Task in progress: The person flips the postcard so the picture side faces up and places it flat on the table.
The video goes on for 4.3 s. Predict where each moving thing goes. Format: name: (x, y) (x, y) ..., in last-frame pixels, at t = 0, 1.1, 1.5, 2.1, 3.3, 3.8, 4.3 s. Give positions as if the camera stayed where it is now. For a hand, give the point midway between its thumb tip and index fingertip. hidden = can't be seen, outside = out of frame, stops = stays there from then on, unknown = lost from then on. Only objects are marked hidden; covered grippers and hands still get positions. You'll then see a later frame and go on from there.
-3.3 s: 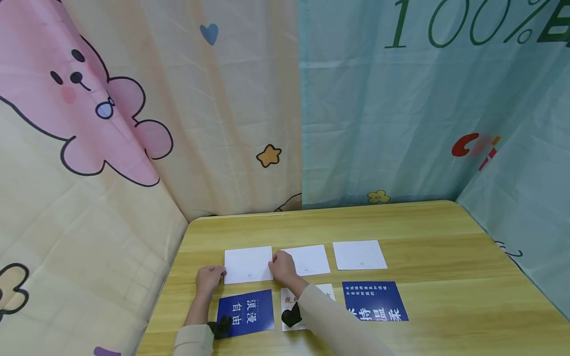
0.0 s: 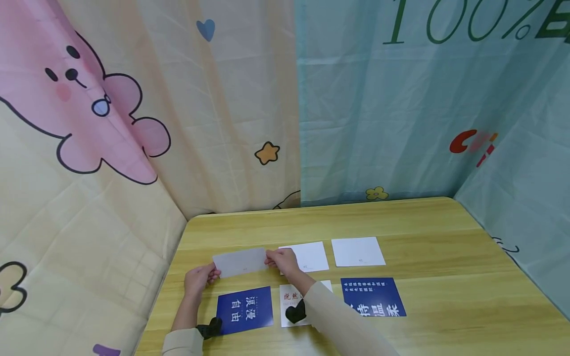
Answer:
right hand: (263, 257) (264, 262) (265, 265) (267, 265) (265, 270) stops

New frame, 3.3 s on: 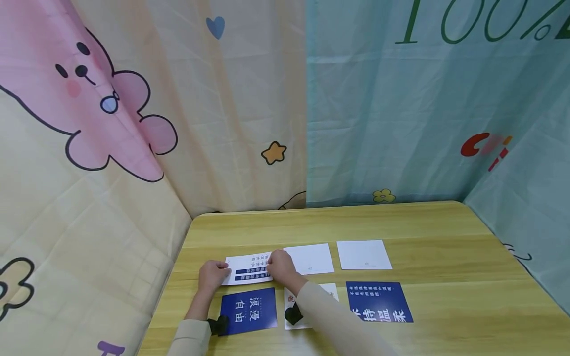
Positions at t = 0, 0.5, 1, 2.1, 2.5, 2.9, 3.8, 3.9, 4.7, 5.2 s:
left hand: (225, 271) (224, 272) (224, 271) (223, 273) (223, 273) (222, 273) (251, 262) (254, 262) (269, 260) (273, 261)
right hand: (269, 271) (269, 271) (270, 271) (268, 270) (268, 270) (267, 271) (278, 264) (282, 263) (312, 256) (330, 255)

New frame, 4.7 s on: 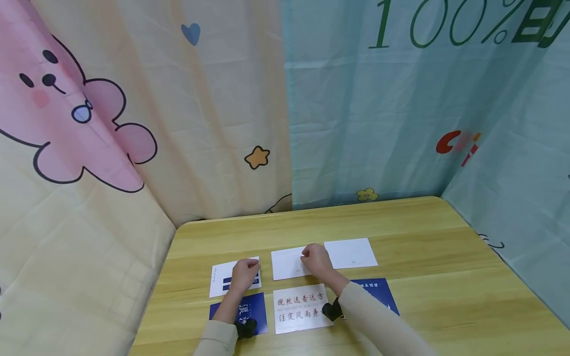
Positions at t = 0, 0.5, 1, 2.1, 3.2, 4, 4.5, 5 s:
left hand: (257, 265) (261, 266) (263, 266) (270, 267) (272, 265) (271, 266) (270, 266) (269, 261)
right hand: (300, 258) (318, 256) (325, 260) (317, 260) stops

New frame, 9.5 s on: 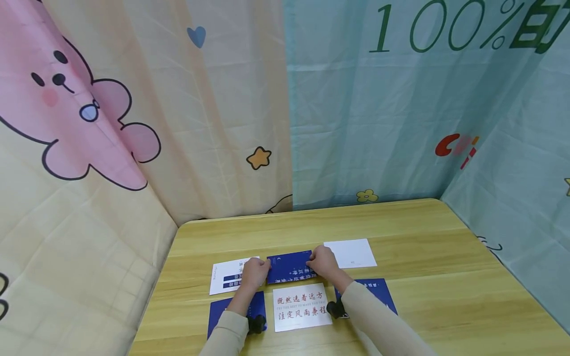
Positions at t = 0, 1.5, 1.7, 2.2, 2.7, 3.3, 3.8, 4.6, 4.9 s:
left hand: (267, 268) (267, 267) (267, 268) (268, 270) (283, 260) (302, 255) (312, 251) (318, 258) (319, 259)
right hand: (306, 266) (307, 268) (306, 267) (307, 267) (317, 264) (338, 257) (362, 252) (371, 253) (370, 253)

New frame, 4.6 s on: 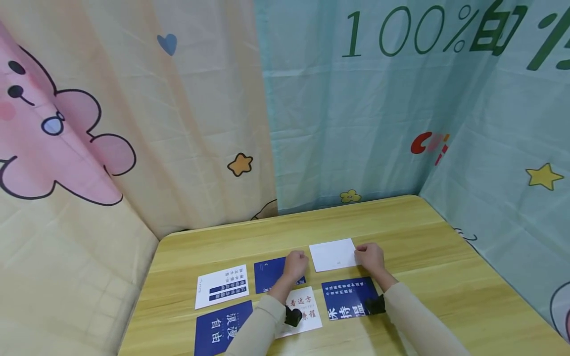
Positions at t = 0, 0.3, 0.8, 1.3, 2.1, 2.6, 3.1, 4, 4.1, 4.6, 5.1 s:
left hand: (305, 261) (306, 263) (308, 263) (306, 260) (314, 253) (311, 258) (307, 257) (310, 253) stops

